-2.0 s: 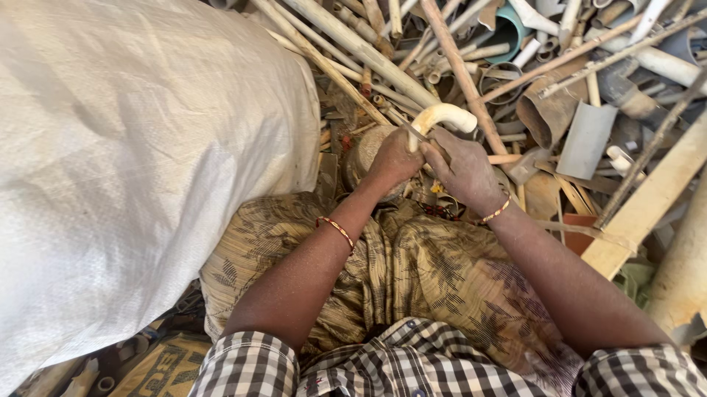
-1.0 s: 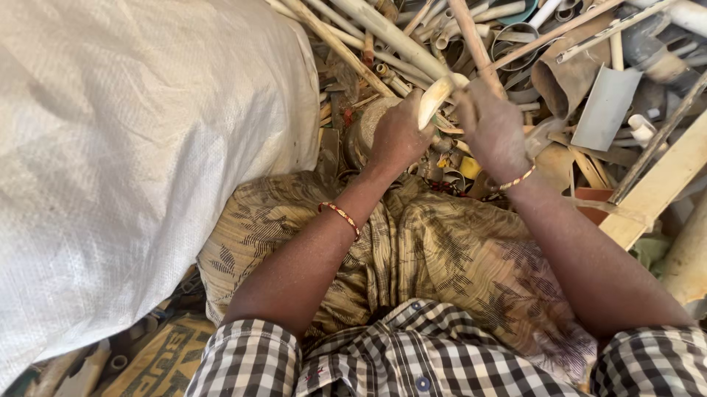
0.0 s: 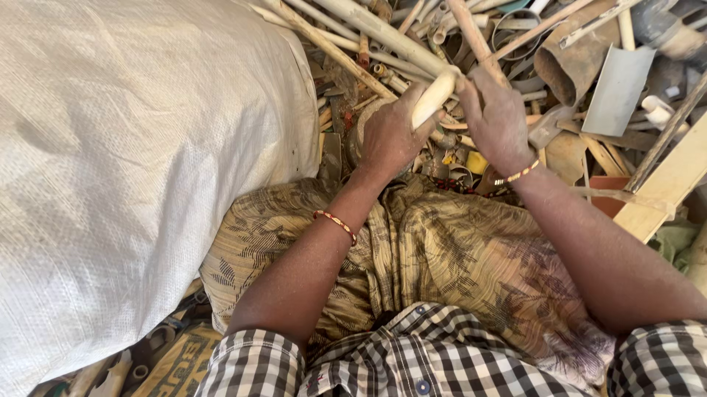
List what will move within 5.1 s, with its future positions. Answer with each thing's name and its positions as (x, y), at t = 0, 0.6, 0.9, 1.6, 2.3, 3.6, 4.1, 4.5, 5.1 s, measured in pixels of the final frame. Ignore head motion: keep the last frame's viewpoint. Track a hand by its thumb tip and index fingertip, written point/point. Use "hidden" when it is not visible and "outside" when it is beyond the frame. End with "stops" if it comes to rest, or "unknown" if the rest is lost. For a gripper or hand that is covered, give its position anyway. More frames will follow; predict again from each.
cream curved PVC pipe bend: (432, 100) (420, 110) (427, 99) (422, 87) (426, 94) (433, 102) stops
knife with wooden handle: (464, 79) (430, 108) (443, 105) (419, 112) (443, 96) (471, 69) (458, 91) (471, 72) (466, 72)
left hand: (444, 114)/(428, 91) (434, 128)/(417, 103) (433, 119)/(418, 90) (429, 116)/(422, 86) (434, 110)/(421, 77) (429, 120)/(429, 88) (423, 117)/(430, 83) (418, 125)/(424, 88) (416, 123)/(428, 89)
right hand: (459, 83)/(465, 98) (436, 109)/(442, 118) (439, 109)/(446, 111) (420, 119)/(439, 122) (448, 98)/(452, 106) (465, 84)/(471, 94) (461, 86)/(459, 90) (463, 77)/(470, 85) (458, 83)/(468, 85)

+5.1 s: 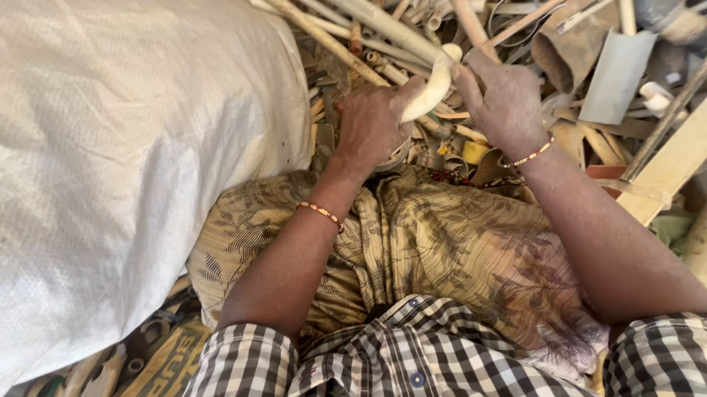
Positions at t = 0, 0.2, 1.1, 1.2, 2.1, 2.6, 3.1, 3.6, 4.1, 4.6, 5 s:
cream curved PVC pipe bend: (428, 97) (425, 97) (417, 84) (417, 82) (412, 80) (417, 88) (418, 87) (422, 94) (426, 94) (427, 102) (420, 95)
knife with wooden handle: (461, 64) (450, 89) (457, 67) (453, 64) (448, 69) (447, 85) (448, 78) (464, 59) (480, 47) (490, 53) (484, 52)
left hand: (411, 117)/(422, 83) (410, 116)/(418, 82) (431, 99)/(421, 76) (433, 99)/(420, 71) (425, 107)/(412, 73) (426, 115)/(419, 78) (424, 109)/(418, 78) (416, 116)/(421, 82) (417, 117)/(422, 82) (422, 125)/(404, 78) (413, 87)/(414, 88)
right hand: (452, 76)/(463, 78) (457, 86)/(461, 93) (455, 66)/(454, 76) (452, 66)/(456, 80) (447, 76)/(453, 91) (452, 79)/(455, 93) (449, 75)/(452, 91) (453, 66)/(460, 73) (477, 49)/(471, 76) (475, 65)/(475, 77) (464, 64)/(466, 64)

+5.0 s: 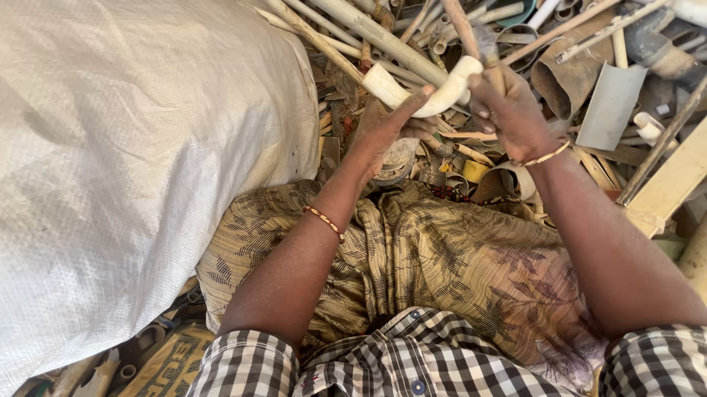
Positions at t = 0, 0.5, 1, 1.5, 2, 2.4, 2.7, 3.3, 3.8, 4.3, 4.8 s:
cream curved PVC pipe bend: (429, 106) (416, 103) (415, 102) (414, 107) (412, 106) (416, 104) (420, 107) (430, 117) (444, 112) (442, 100) (450, 129)
knife with wooden handle: (492, 68) (455, 90) (449, 95) (440, 110) (442, 109) (447, 104) (460, 94) (505, 75) (501, 50) (489, 28) (494, 42)
left hand: (423, 98)/(423, 100) (411, 92)/(415, 93) (410, 94)/(414, 102) (407, 94)/(415, 100) (399, 90)/(407, 99) (408, 95)/(413, 105) (414, 98)/(416, 109) (432, 108)/(400, 111) (458, 110)/(444, 100) (458, 116)/(435, 79) (438, 111)/(464, 118)
right hand: (473, 79)/(474, 79) (445, 99)/(455, 107) (445, 103)/(454, 109) (438, 109)/(446, 107) (445, 110)/(450, 116) (446, 112)/(453, 113) (452, 102)/(463, 104) (483, 85)/(497, 84) (484, 61)/(485, 82) (476, 41)/(473, 53) (480, 68)/(474, 71)

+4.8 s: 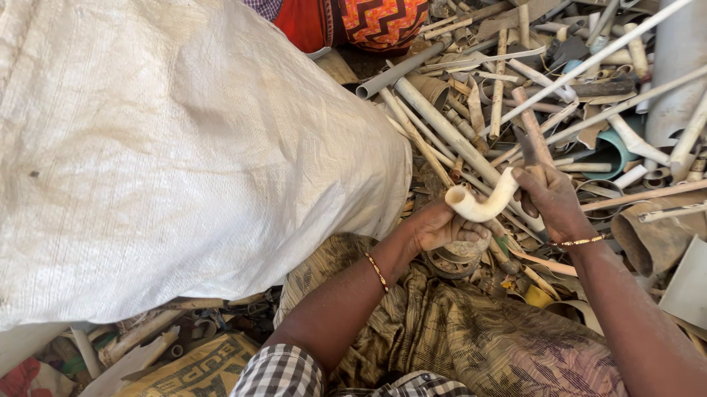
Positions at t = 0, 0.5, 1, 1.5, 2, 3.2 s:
cream curved PVC pipe bend: (484, 212) (491, 206) (473, 216) (428, 208) (471, 231) (461, 225)
knife with wooden handle: (530, 161) (542, 178) (517, 191) (527, 205) (523, 218) (504, 197)
left hand: (478, 195)/(497, 207) (473, 208)/(481, 205) (464, 213)/(461, 210) (425, 215)/(413, 211) (466, 229)/(456, 218) (450, 222)/(456, 218)
right hand: (516, 175)/(512, 177) (530, 187)/(528, 193) (509, 198)/(505, 204) (517, 215)/(542, 175) (509, 230)/(525, 206) (488, 214)/(491, 193)

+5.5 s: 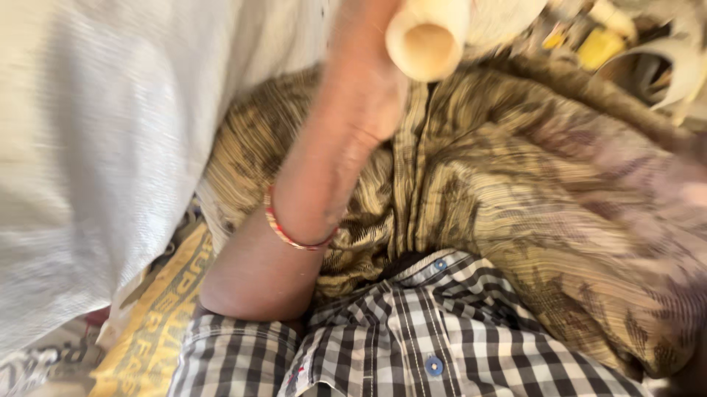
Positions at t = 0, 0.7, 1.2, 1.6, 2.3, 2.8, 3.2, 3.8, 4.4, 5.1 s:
cream curved PVC pipe bend: (431, 28) (517, 19) (515, 14) outside outside outside outside (533, 27) outside outside
knife with wooden handle: hidden outside outside (549, 0) outside (507, 17) outside outside outside outside
left hand: outside (517, 36)/outside (517, 47)/outside (501, 31)/(511, 30) (493, 23)/(493, 5) (497, 7)/outside (496, 8)/(499, 1) (509, 45)/(523, 38) outside outside
right hand: (602, 130)/(606, 107) outside outside (597, 41)/(614, 25) (570, 26)/(594, 24) (548, 47)/(554, 55) (539, 18)/outside outside outside outside

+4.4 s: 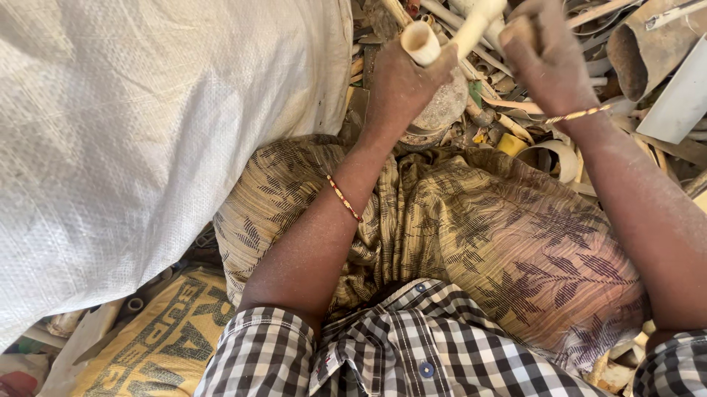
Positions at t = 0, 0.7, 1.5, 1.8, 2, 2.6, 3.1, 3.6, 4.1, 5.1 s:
cream curved PVC pipe bend: (454, 50) (443, 53) (449, 45) (449, 47) (455, 49) (445, 56) (446, 60) (446, 62) (440, 56) (447, 54)
knife with wooden handle: (519, 28) (487, 34) (488, 38) (488, 33) (495, 34) (498, 33) (494, 42) (493, 43) (476, 56) (488, 37)
left hand: (454, 53)/(442, 49) (439, 46)/(432, 34) (449, 47)/(437, 41) (450, 50)/(438, 40) (450, 55)/(438, 49) (419, 41)/(424, 46) (425, 48)/(422, 45) (430, 51)/(423, 43) (416, 38)/(428, 44) (433, 45)/(432, 40)
right hand: (510, 42)/(518, 23) (490, 35)/(500, 58) (482, 46)/(495, 53) (487, 49)/(500, 55) (486, 47)/(502, 55) (488, 52)/(504, 67) (495, 49)/(504, 62) (490, 51)/(500, 53) (483, 64)/(491, 64) (481, 53)/(499, 67)

